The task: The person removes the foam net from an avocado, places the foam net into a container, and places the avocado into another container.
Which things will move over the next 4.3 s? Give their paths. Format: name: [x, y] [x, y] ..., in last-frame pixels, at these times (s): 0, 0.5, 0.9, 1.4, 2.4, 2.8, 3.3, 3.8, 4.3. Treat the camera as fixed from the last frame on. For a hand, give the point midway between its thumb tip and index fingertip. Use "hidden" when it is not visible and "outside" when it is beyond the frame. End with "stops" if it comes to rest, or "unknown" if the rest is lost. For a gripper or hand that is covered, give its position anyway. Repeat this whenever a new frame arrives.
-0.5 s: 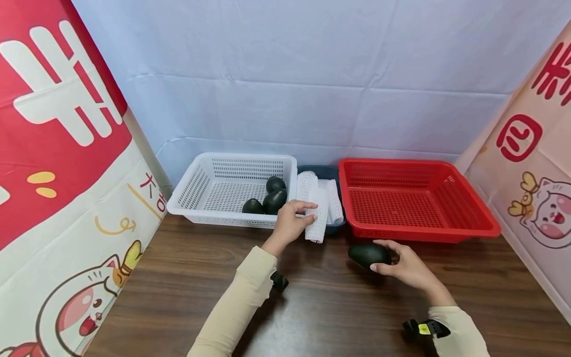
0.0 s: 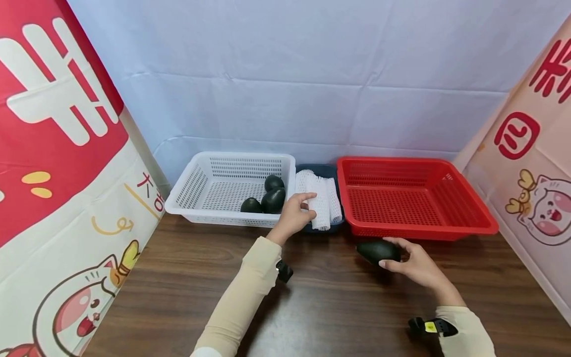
white foam net sleeve: [320, 206] [320, 198] [319, 192] stops
dark green avocado: [378, 252] [386, 253] [394, 253] [395, 255] [382, 251] [370, 247] [352, 242] [337, 237] [324, 227]
left hand: [321, 204] [324, 200] [325, 195] [326, 195] [321, 208] [314, 211] [296, 212] [280, 214] [266, 215]
right hand: [389, 249] [396, 250] [405, 250] [405, 252] [392, 248] [380, 246] [363, 241] [347, 235] [333, 226]

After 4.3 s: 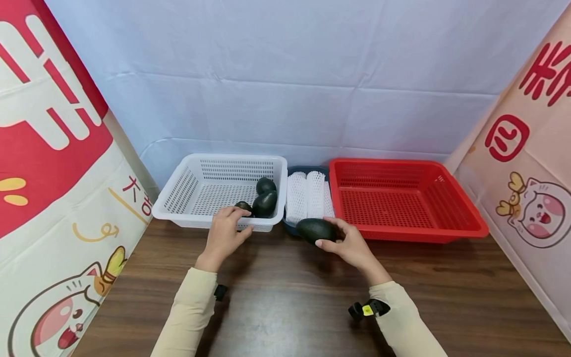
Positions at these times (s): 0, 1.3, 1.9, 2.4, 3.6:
dark green avocado: [316, 231] [291, 214] [278, 205] [267, 204] [262, 200]
left hand: [258, 220] [237, 220] stops
right hand: [326, 230] [302, 210] [290, 202] [274, 201] [274, 206]

